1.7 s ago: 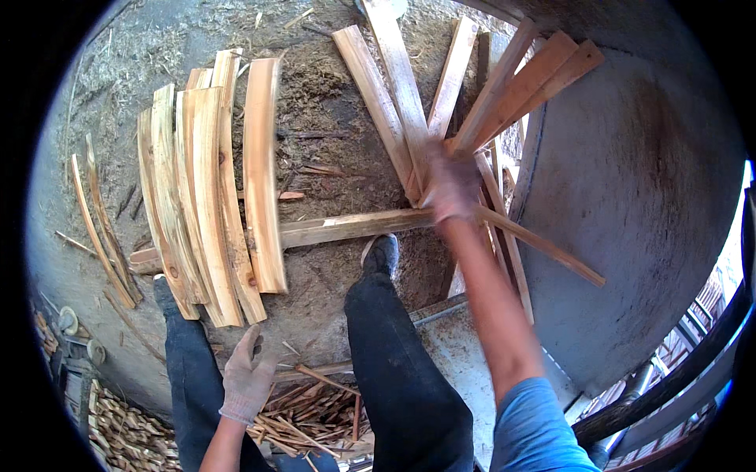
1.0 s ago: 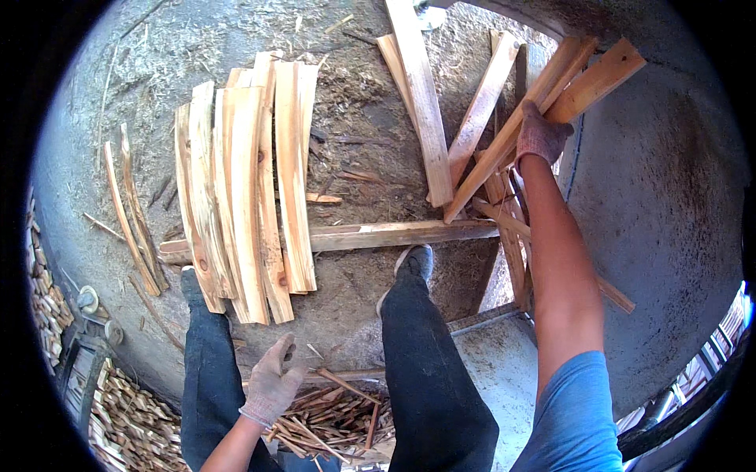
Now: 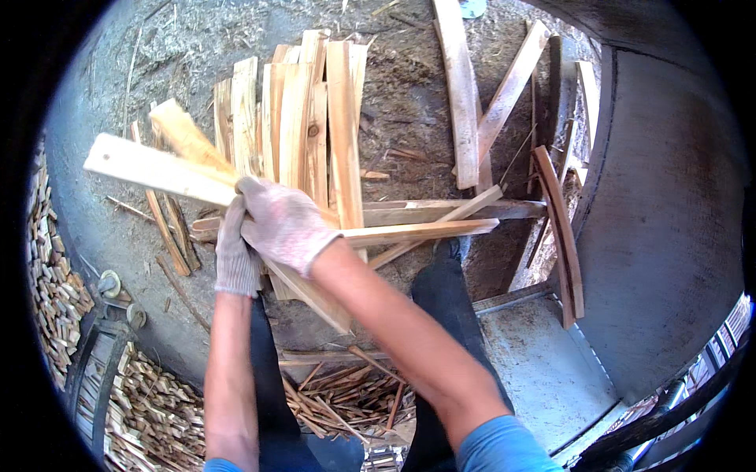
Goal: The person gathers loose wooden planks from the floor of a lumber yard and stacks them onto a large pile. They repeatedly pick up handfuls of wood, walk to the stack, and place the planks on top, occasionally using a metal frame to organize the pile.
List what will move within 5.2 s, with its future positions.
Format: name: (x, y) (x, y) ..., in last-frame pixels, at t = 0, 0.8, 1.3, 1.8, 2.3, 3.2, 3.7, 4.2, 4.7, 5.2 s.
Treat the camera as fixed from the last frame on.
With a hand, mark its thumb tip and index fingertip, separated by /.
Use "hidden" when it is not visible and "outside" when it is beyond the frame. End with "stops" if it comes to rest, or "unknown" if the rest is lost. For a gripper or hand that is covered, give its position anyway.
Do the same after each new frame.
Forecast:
handful of orange-brown planks: (242, 201) (424, 256) (380, 202) hidden hidden hidden hidden hidden hidden hidden
handful of pale planks: (463, 94) (463, 94) (463, 94) (463, 94) (489, 102) (378, 171) (300, 171) (300, 171) hidden hidden
thin pale wood strip: hidden hidden (273, 198) (137, 238) (167, 207) stops
pair of wide pale planks: hidden hidden hidden hidden hidden hidden hidden (464, 111) (433, 84) (442, 70)
left hand: (233, 201)/(249, 190) (293, 207)/(264, 169) (293, 263)/(291, 259) (150, 244)/(155, 255) (244, 242)/(223, 213) (390, 203)/(376, 199) (286, 253)/(243, 226) (427, 277)/(407, 246) (421, 250)/(401, 225) (439, 217)/(417, 193)
right hand: (245, 214)/(249, 194) (419, 245)/(426, 244) (339, 213)/(370, 192) (454, 139)/(498, 125) (471, 149)/(498, 146) (396, 245)/(424, 193) (386, 228)/(405, 214) (513, 172)/(542, 160) (474, 142)/(494, 113) (479, 114)/(492, 96)

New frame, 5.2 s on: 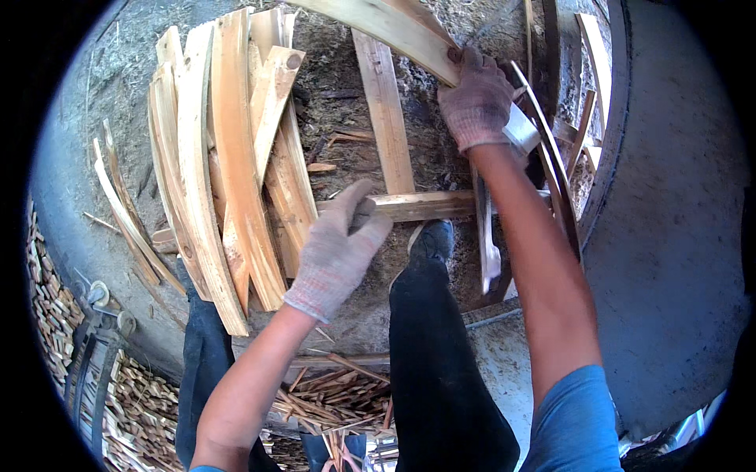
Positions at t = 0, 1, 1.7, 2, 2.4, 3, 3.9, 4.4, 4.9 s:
pair of wide pale planks: (396, 29) (138, 211) (191, 180) (191, 180) (191, 180) (191, 180) (191, 180) hidden hidden
long narrow wood strip: (486, 224) (406, 254) (317, 201) (315, 206) (339, 256) (170, 267) (116, 292) (113, 290) (110, 289)
bark-edged wooden slats: hidden hidden (563, 183) (548, 154) (468, 271) (263, 156) (137, 295) (131, 288) (127, 282)
pair of light planks: hidden hidden (444, 72) (444, 72) (444, 72) (444, 72) (447, 28) (236, 158) (236, 158)
long flat plank: (385, 112) (385, 112) (385, 112) (385, 112) (385, 112) (385, 112) (385, 112) (385, 112) (344, 59)
left hand: (387, 218)/(363, 188) (95, 152)/(122, 150) (343, 260)/(336, 235) (342, 258)/(337, 242) (369, 300)/(374, 277) (233, 307)/(249, 285) (154, 297)/(166, 293) (154, 294)/(161, 291) (145, 289)/(153, 285)
right hand: (447, 77)/(462, 52) (396, 257)/(398, 247) (431, 163)/(482, 125) (540, 206)/(567, 193) (476, 230)/(455, 241) (272, 239)/(320, 249) (442, 80)/(480, 73) (326, 178)/(387, 145) (336, 77)/(369, 79)

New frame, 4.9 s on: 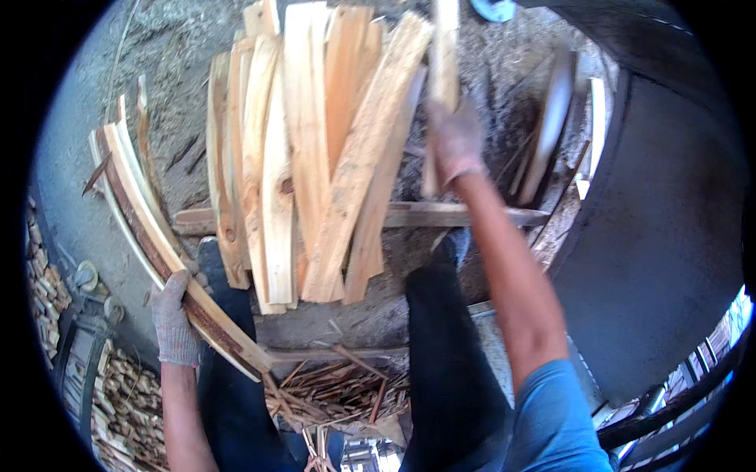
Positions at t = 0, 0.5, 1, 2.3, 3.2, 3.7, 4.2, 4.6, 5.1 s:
large bundle of wooden planks: (305, 159) (305, 159) (305, 159) (312, 162) (301, 169) (306, 184) (294, 274) hidden hidden
long narrow wood strip: (148, 265) (145, 280) (138, 259) (125, 211) (125, 211) (125, 211) (125, 211) (125, 211) hidden
bark-edged wooden slats: (169, 260) (168, 267) (154, 247) (134, 208) (134, 208) (134, 208) (134, 208) (134, 208) hidden
long flat plank: (443, 94) (387, 174) (387, 174) hidden hidden hidden hidden hidden hidden
narrow white plank: (549, 124) (533, 107) (405, 159) hidden hidden hidden hidden hidden hidden
tan plank: hidden hidden (530, 102) (392, 148) hidden hidden hidden hidden hidden
pale edged plank: hidden hidden hidden (495, 100) (379, 147) (385, 167) (425, 251) hidden hidden
left hand: (182, 269)/(188, 265) (176, 279)/(183, 277) (166, 252)/(173, 257) (224, 146)/(249, 149) (229, 163)/(250, 166) (234, 180)/(263, 176) (210, 319)/(249, 291) unknown
right hand: (430, 105)/(442, 110) (517, 164)/(537, 162) (515, 156)/(531, 152) (489, 142)/(516, 133) (388, 142)/(361, 140) (401, 143)/(356, 142) (450, 257)/(371, 232) outside/(353, 400) unknown

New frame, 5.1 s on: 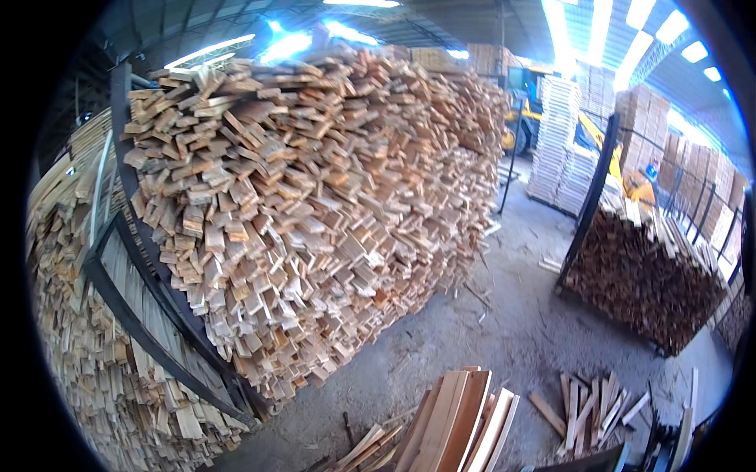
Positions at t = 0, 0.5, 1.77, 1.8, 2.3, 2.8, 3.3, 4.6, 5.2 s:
large bundle of wooden planks: (455, 431) (475, 360) (513, 106) (487, 98) (427, 69) (457, 68) (449, 71) hidden hidden
left hand: (381, 428)/(389, 431) (446, 376)/(450, 383) (461, 80)/(470, 89) (447, 63)/(455, 72) (397, 47)/(397, 48) (456, 70)/(453, 54) (446, 70)/(442, 55) (476, 79)/(469, 62) (472, 86)/(467, 86)

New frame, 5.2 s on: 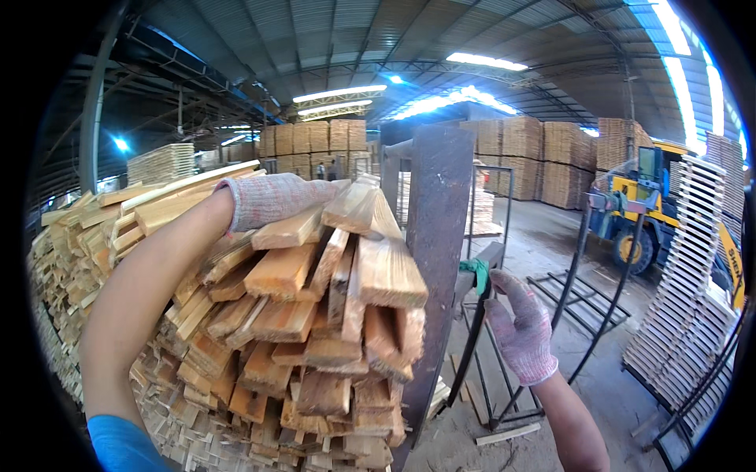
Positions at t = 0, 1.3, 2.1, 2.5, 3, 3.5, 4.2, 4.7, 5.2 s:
plank with dark knot: hidden hidden (357, 88) (366, 97) (307, 89) (371, 82) (398, 104) (350, 153) (425, 110)
slim pale plank: hidden hidden (359, 106) (386, 97) (396, 102) (367, 118) (439, 120) (315, 174) (315, 174)
left hand: (326, 197)/(338, 197) (270, 218)/(266, 178) (348, 88)/(368, 37) (387, 120)/(346, 86) (325, 100)/(294, 113) (372, 127)/(350, 129) (359, 167)/(364, 146) (271, 311)/(239, 241) (298, 331)/(285, 268)
right hand: (492, 304)/(498, 274) (354, 155)/(336, 148) (357, 89)/(348, 88) (421, 55)/(391, 47) (394, 87)/(381, 91) (366, 116)/(357, 121) (430, 129)/(416, 116) (416, 88)/(407, 95) (473, 37)/(460, 48)

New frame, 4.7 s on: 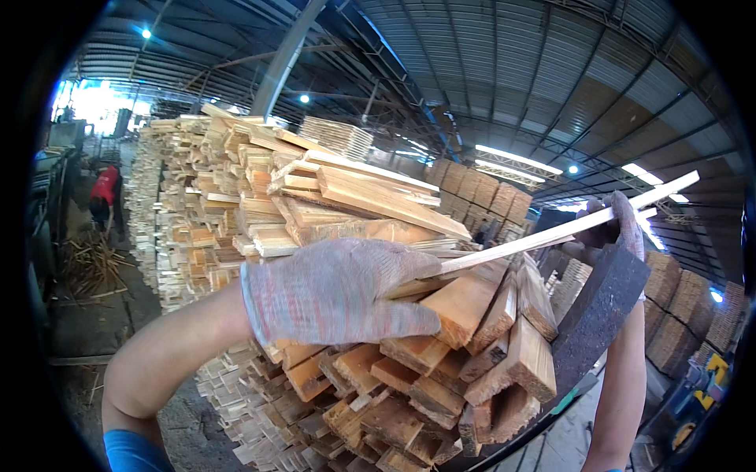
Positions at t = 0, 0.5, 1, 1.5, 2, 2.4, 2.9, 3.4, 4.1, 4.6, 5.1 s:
plank with dark knot: (555, 232) (622, 228) (624, 230) (602, 238) (611, 245) (594, 238) (587, 246) (593, 249) (578, 239) (576, 194) (552, 214)
slim pale plank: (579, 234) (579, 234) (579, 234) (579, 234) (579, 234) (571, 238) (587, 211) (577, 233) (591, 220) (602, 210) (596, 219)
thick orange plank: (463, 301) (469, 304) (447, 258) (431, 270) (474, 298) hidden hidden hidden hidden hidden hidden
left hand: (435, 329)/(428, 252) (432, 357)/(456, 299) (436, 277)/(438, 243) (411, 299)/(407, 267) (497, 272)/(494, 254) (458, 280)/(458, 269) (437, 287)/(448, 274) (443, 291)/(438, 281) (455, 312)/(465, 272) (420, 281)/(459, 255) (404, 358)/(436, 291)
right hand: (617, 197)/(605, 200) (671, 168)/(658, 174) (656, 169)/(645, 176) (622, 196)/(613, 200) (633, 219)/(618, 213) (613, 223)/(594, 222) (621, 173)/(613, 189) (587, 211)/(579, 219) (570, 232)/(560, 229) (574, 214)/(559, 227) (570, 262)/(561, 242)

